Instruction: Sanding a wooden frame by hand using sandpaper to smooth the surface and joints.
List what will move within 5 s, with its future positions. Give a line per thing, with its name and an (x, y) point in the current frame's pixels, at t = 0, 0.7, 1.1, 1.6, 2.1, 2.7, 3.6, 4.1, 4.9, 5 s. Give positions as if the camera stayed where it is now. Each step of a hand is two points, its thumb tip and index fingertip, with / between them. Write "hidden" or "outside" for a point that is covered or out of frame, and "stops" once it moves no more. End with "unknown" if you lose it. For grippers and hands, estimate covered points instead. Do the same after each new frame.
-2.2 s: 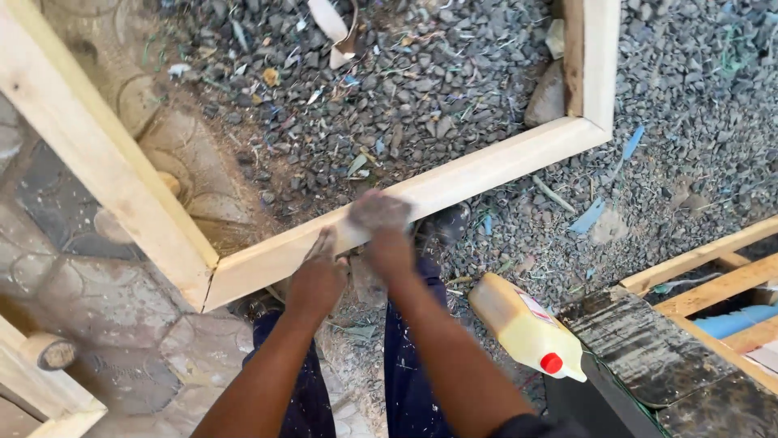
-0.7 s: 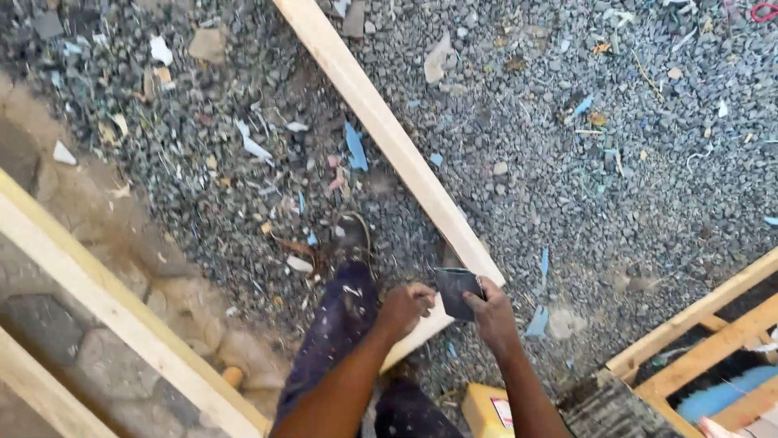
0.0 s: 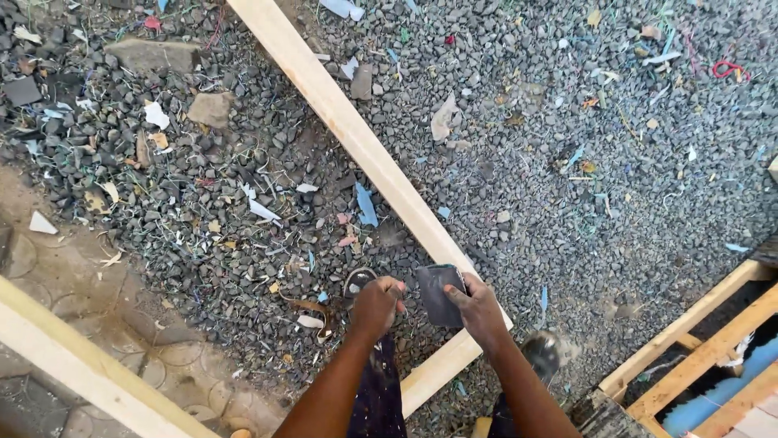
dark folded sandpaper: (441, 294) (486, 246) (507, 268) (503, 262) (491, 265) (441, 230) (450, 239) (439, 220) (421, 188) (449, 223)
left hand: (398, 288)/(405, 301) (442, 262)/(443, 251) (454, 250)/(454, 241) (448, 245)/(447, 237) (448, 244)/(448, 235) (423, 230)/(415, 232) (417, 223)/(409, 221) (414, 225)/(408, 224) (418, 219)/(408, 221) (415, 226)/(408, 222)
right hand: (439, 286)/(435, 288) (496, 240)/(494, 238) (510, 264)/(507, 264) (508, 261)/(507, 253) (495, 270)/(488, 259) (446, 246)/(436, 226) (447, 241)/(443, 235) (435, 223)/(429, 206) (424, 197)/(410, 178) (448, 223)/(438, 213)

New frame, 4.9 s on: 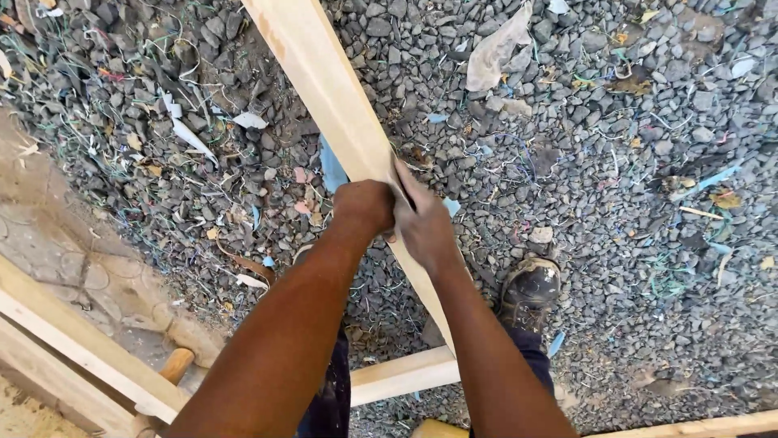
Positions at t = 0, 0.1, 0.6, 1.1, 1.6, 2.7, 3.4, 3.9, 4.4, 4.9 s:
dark folded sandpaper: (401, 185) (435, 248) (452, 265) (417, 180) (331, 73) (335, 55) (397, 176) (396, 167) (387, 170) outside
left hand: (396, 220)/(384, 217) (388, 229)/(382, 218) (386, 240)/(381, 237) (364, 164)/(358, 160) (324, 106)/(307, 105) (330, 91)/(313, 87) (323, 82)/(304, 83) (322, 93)/(307, 89) outside outside
right hand: (397, 205)/(391, 160) (428, 251)/(428, 221) (449, 262)/(436, 249) (423, 179)/(414, 176) (320, 53)/(344, 59) (339, 74)/(340, 55) (379, 190)/(401, 160) (374, 159)/(410, 155) (363, 161)/(399, 147) outside

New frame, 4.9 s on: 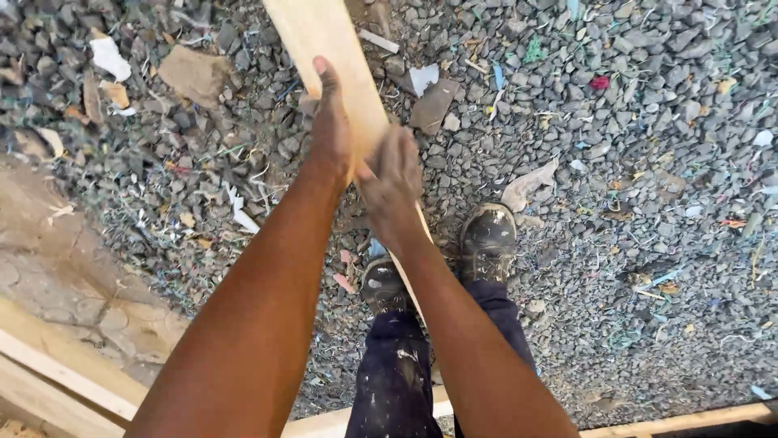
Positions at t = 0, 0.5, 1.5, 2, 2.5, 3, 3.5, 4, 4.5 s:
dark folded sandpaper: (387, 152) (389, 146) (399, 159) (392, 132) (421, 216) (408, 214) (409, 213) (428, 245) (431, 249)
left hand: (317, 65)/(341, 84) (368, 95)/(351, 130) (366, 92)/(311, 119) (367, 121)/(331, 131) (368, 100)/(326, 118) (365, 98)/(330, 128) (363, 88)/(342, 125) (366, 89)/(337, 124) (362, 82)/(307, 113)
right hand: (358, 160)/(395, 122) (399, 175)/(395, 120) (405, 216)/(408, 170) (385, 153)/(392, 147) (409, 218)/(422, 182) (410, 250)/(423, 192) (409, 248)/(421, 192) (417, 265)/(429, 229) (436, 282)/(433, 232)

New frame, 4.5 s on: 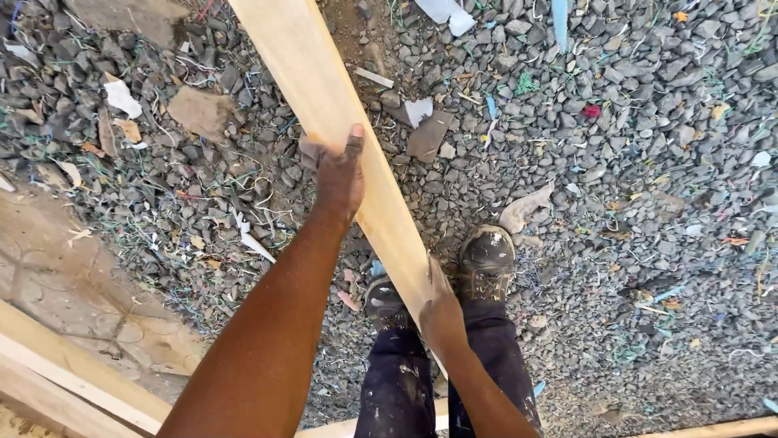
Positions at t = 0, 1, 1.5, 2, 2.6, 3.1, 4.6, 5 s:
dark folded sandpaper: (432, 275) (429, 263) (425, 242) (413, 240) (398, 215) (390, 188) (380, 167) (372, 169)
left hand: (360, 125)/(309, 148) (365, 136)/(327, 154) (361, 136)/(328, 150) (362, 134)/(328, 147) (367, 133)/(322, 150) (371, 131)/(350, 152) (356, 134)/(346, 123) (366, 177)/(381, 166)
right hand: (437, 307)/(433, 258) (435, 283)/(427, 243) (420, 240)/(409, 232) (418, 272)/(408, 220) (405, 251)/(394, 188) (389, 210)/(381, 162) (375, 190)/(382, 153) (372, 194)/(375, 157)

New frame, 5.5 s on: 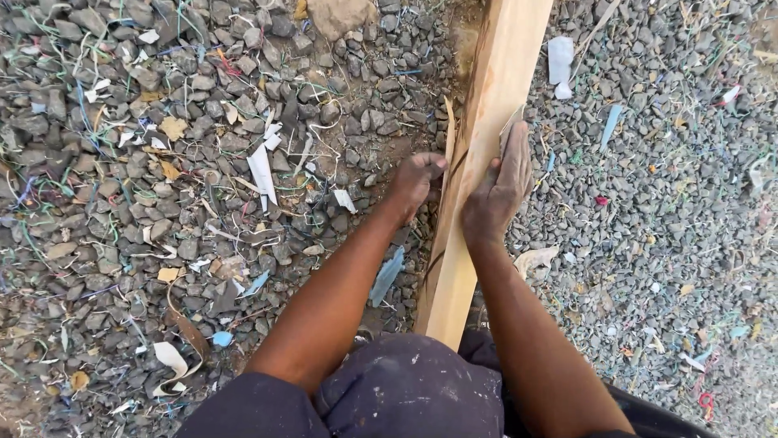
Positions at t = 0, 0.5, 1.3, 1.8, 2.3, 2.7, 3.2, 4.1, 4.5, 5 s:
dark folded sandpaper: (509, 136) (479, 165) (477, 165) (477, 161) (477, 162) (480, 160) stops
long thin wood splinter: (450, 136) (443, 140) (421, 135) (366, 200) (387, 211) (350, 239) (375, 178) (289, 144) stops
large light blue scrap: (387, 276) (387, 276) (387, 276) (387, 276) (387, 276) (387, 276) (391, 221) (374, 173) (374, 173) (252, 130)
left hand: (446, 159)/(447, 162) (449, 165)/(454, 174) (434, 147)/(439, 168) (374, 178)/(393, 202) (365, 187)/(382, 220) (379, 255)/(379, 267) (380, 213)/(379, 212) (440, 214)/(441, 213) (440, 215)/(440, 213) (398, 161)/(401, 158)
right hand: (498, 161)/(517, 126) (465, 189)/(485, 159) (463, 188)/(483, 160) (464, 184)/(485, 156) (467, 184)/(484, 154) (474, 183)/(492, 151) (472, 175)/(493, 146) (463, 174)/(488, 146) stops

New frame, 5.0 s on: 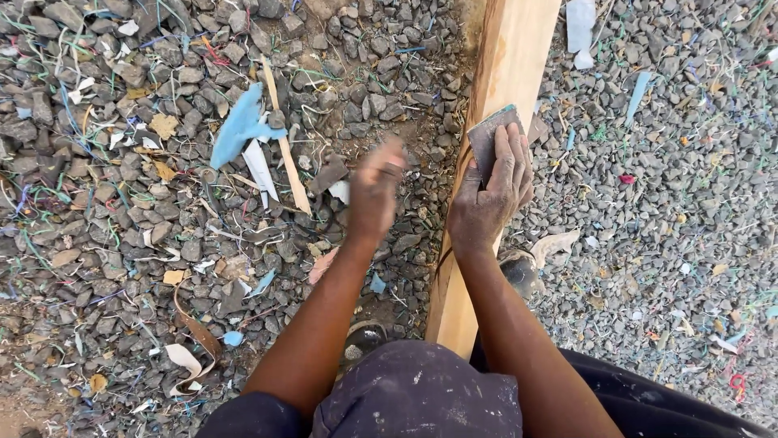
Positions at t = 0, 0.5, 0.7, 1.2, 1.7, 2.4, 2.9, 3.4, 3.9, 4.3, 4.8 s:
dark folded sandpaper: (492, 140) (492, 140) (492, 141) (495, 142) (433, 152) (441, 221) (444, 204) (449, 177) (442, 186) (444, 164) (439, 168)
left hand: (400, 151)/(404, 147) (438, 215)/(447, 213) (443, 190)/(452, 190) (451, 209)/(451, 197) (431, 161)/(431, 131) (430, 220)/(441, 246) (442, 189)/(446, 221) (464, 150)/(456, 196) (446, 157)/(427, 172) (456, 138)/(434, 175) (441, 170)/(430, 185)
right hand: (477, 158)/(497, 130) (474, 159)/(498, 131) (476, 160)/(499, 130) (482, 158)/(505, 126) (428, 144)/(435, 142) (490, 115)/(535, 101) (492, 115)/(535, 103) (495, 119)/(539, 105) (493, 119)/(536, 109) (491, 123)/(535, 112) (486, 124)/(536, 108)

